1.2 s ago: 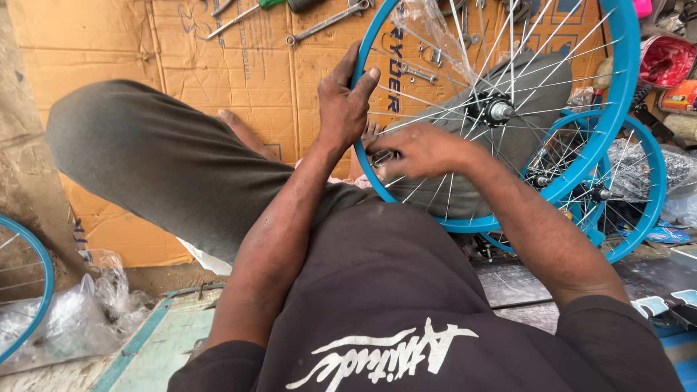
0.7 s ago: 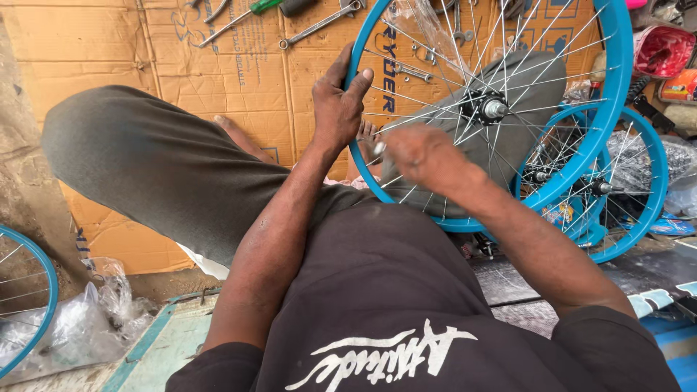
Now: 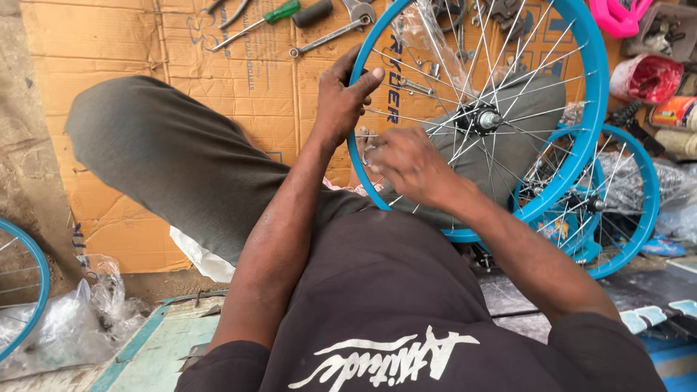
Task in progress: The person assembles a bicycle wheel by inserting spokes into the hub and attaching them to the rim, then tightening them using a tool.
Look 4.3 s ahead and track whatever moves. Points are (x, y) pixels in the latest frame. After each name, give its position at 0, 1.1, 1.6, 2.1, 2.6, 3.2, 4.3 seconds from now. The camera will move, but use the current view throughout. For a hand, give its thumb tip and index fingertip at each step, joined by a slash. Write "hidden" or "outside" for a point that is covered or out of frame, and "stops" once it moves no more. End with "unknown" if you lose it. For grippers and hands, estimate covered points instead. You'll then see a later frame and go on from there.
blue spoked bicycle wheel: (478, 107) (485, 101) (488, 104) (487, 105) (486, 118) (486, 119) (488, 103)
small metal spoke wrench: (371, 148) (386, 159) (377, 161) (377, 166) (378, 169) (377, 167) (377, 160)
left hand: (381, 72)/(367, 45) (386, 80)/(370, 43) (385, 79)/(369, 45) (384, 82)/(369, 50) (380, 86)/(368, 55) (382, 84)/(371, 53) (370, 67)/(364, 45)
right hand: (377, 169)/(373, 162) (408, 161)/(393, 147) (388, 167)/(392, 164) (376, 164)/(384, 157) (392, 167)/(387, 160) (387, 164)/(385, 156) (381, 164)/(374, 146)

